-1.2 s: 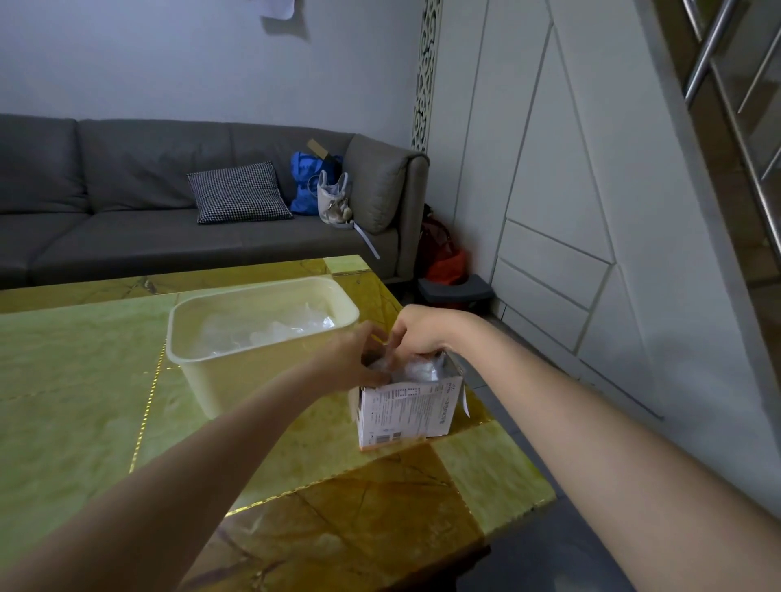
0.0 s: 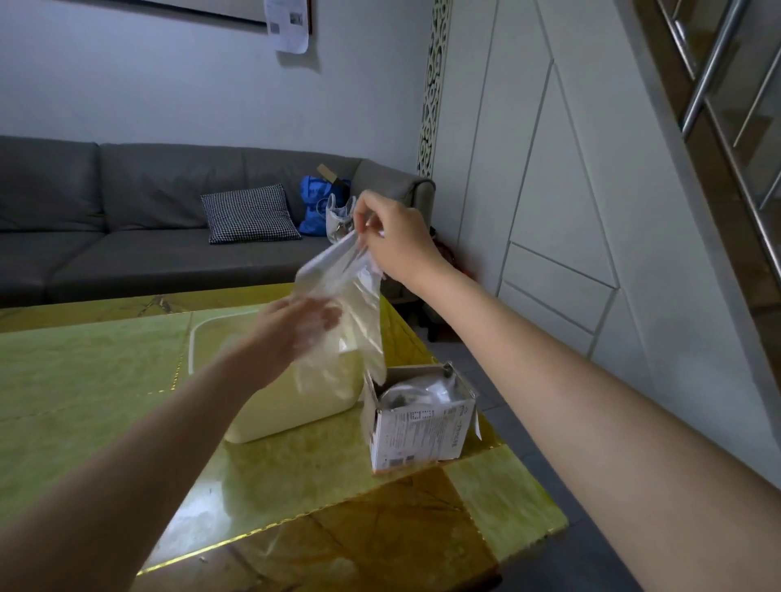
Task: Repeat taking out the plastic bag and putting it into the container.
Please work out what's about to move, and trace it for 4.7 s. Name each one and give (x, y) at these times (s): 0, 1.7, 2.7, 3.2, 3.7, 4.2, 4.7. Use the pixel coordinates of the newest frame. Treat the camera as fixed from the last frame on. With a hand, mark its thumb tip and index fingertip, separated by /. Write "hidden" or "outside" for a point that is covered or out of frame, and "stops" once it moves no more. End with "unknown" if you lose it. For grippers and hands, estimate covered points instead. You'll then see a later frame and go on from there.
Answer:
clear plastic glove: (342, 305) (291, 363) hidden hidden hidden hidden hidden
clear plastic glove: hidden hidden hidden hidden hidden (406, 390) (374, 314)
left hand: (331, 304)/(337, 307) (262, 370)/(269, 361) (397, 385)/(400, 365) (400, 390)/(394, 369) (397, 397)/(397, 374) (407, 404)/(397, 370) (347, 319)/(361, 323)
right hand: (368, 227)/(358, 230) (318, 361)/(312, 347) (401, 399)/(403, 378) (393, 395)/(402, 388) (385, 383)/(405, 384) (395, 390)/(388, 381) (385, 266)/(375, 260)

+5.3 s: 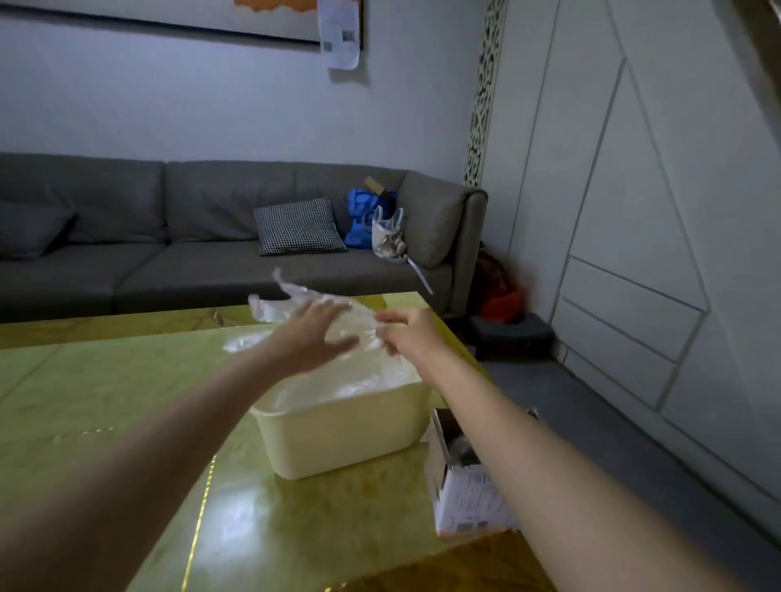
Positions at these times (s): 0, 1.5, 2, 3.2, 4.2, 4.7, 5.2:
small white cardboard box: (470, 482) (492, 486) (490, 486) (483, 483) stops
clear plastic glove: hidden hidden (482, 439) (474, 325) (361, 361) (363, 392) (350, 383)
left hand: (358, 342)/(348, 300) (474, 441)/(477, 431) (464, 430)/(470, 415) (482, 386)/(481, 381) (339, 330)/(342, 320) (334, 396)/(346, 393) (333, 399)/(338, 388)
right hand: (381, 333)/(376, 321) (504, 448)/(505, 448) (470, 435)/(472, 416) (532, 263)/(539, 252) (413, 342)/(394, 327) (353, 387)/(345, 372) (363, 391)/(371, 374)

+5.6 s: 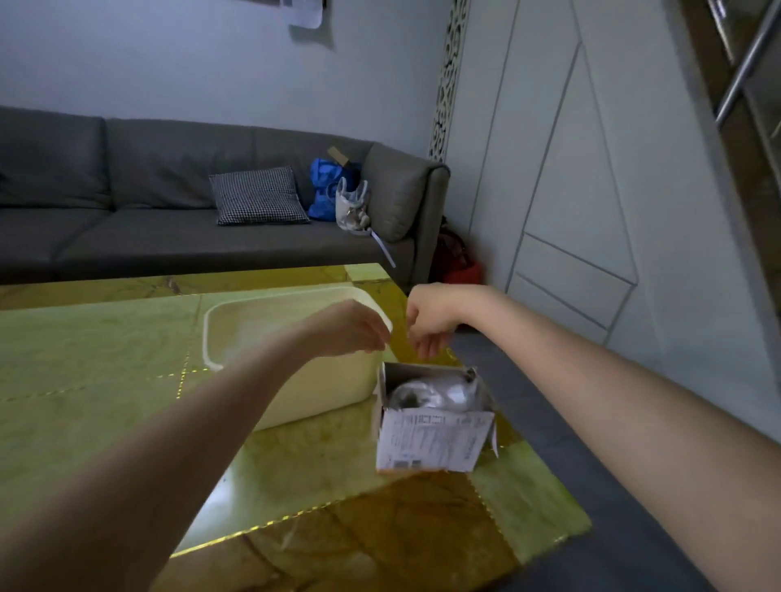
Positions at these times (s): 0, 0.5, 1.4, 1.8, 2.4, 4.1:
clear plastic glove: hidden hidden (417, 368) (402, 325) (368, 326) (314, 341)
left hand: (371, 344)/(385, 341) (407, 380)/(414, 365) (415, 402)/(407, 388) (390, 313)/(398, 319) (365, 314)/(374, 320) (294, 354)/(309, 331)
right hand: (414, 343)/(417, 346) (431, 379)/(424, 367) (411, 345)/(407, 344) (426, 257)/(431, 240) (412, 256)/(391, 265) (346, 341)/(347, 329)

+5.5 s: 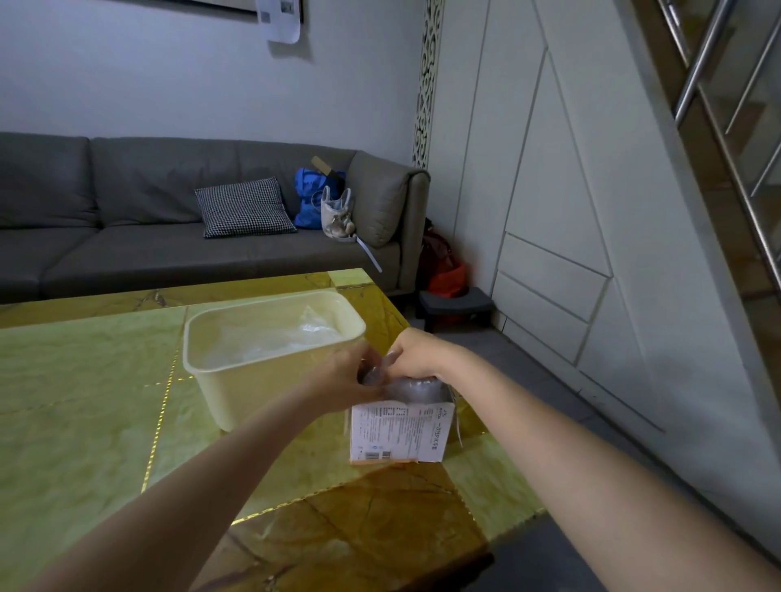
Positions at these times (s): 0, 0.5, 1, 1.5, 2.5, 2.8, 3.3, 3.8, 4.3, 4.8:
clear plastic glove: (383, 370) (379, 296) (332, 312) (329, 309) (299, 344) (284, 351) hidden hidden hidden hidden
left hand: (387, 388)/(380, 365) (404, 386)/(395, 366) (314, 291)/(322, 286) (218, 283)/(218, 281) (254, 366)/(266, 354) (262, 360)/(274, 343) (322, 319)/(333, 320) (381, 387)/(383, 368) (381, 369)/(381, 361) (374, 403)/(367, 367)
right hand: (372, 381)/(394, 377) (395, 213)/(401, 215) (379, 285)/(361, 278) (384, 248)/(362, 235) (325, 310)/(315, 304) (309, 354)/(305, 338) (361, 336)/(367, 340) (403, 380)/(397, 378) (366, 380)/(394, 380) (363, 384)/(365, 372)

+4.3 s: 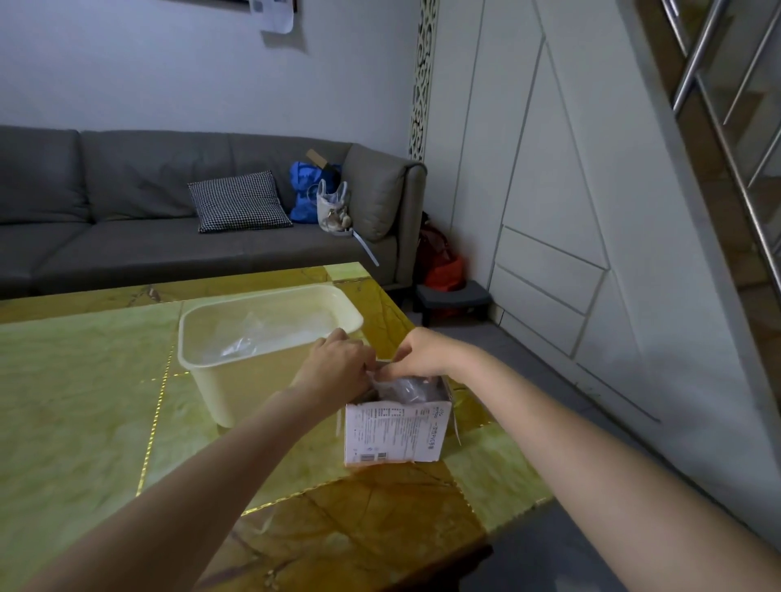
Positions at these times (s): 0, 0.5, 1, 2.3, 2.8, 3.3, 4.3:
clear plastic glove: hidden hidden (392, 364) (272, 308) (297, 336) (281, 346) (288, 343)
left hand: (379, 363)/(379, 355) (372, 397)/(365, 361) (383, 383)/(380, 341) (189, 286)/(189, 297) unknown
right hand: (364, 374)/(392, 374) (361, 378)/(362, 366) (370, 358)/(365, 346) (349, 291)/(332, 276) (328, 328)/(316, 320) (312, 344)/(312, 341) (284, 344)/(290, 322)

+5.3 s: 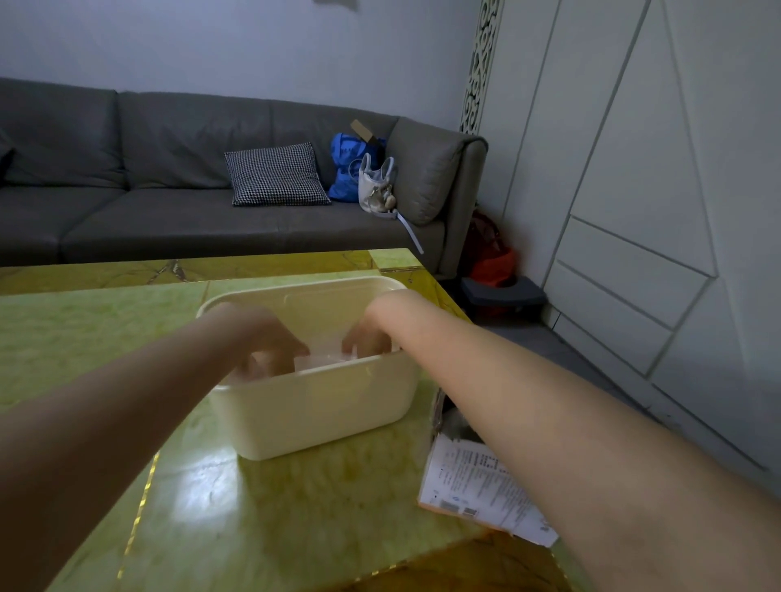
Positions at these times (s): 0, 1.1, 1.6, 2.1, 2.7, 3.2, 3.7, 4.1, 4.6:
small white cardboard box: (478, 477) (478, 477) (497, 479) stops
clear plastic glove: hidden (501, 418) (529, 364) (461, 324) (432, 339) (315, 310) (341, 345) (320, 352) hidden
left hand: (275, 387)/(307, 353) (483, 419)/(478, 370) (487, 442)/(476, 433) (414, 306)/(419, 315) (365, 300)/(359, 319) (190, 257)/(182, 284) (296, 364)/(312, 334) (297, 368)/(313, 328) (407, 346)/(427, 339)
right hand: (362, 363)/(360, 352) (492, 405)/(499, 398) (528, 279)/(553, 269) (525, 341)/(523, 286) (536, 273)/(520, 273) (398, 269)/(380, 263) (364, 331)/(364, 306) (354, 364)/(353, 344) (467, 347)/(482, 355)

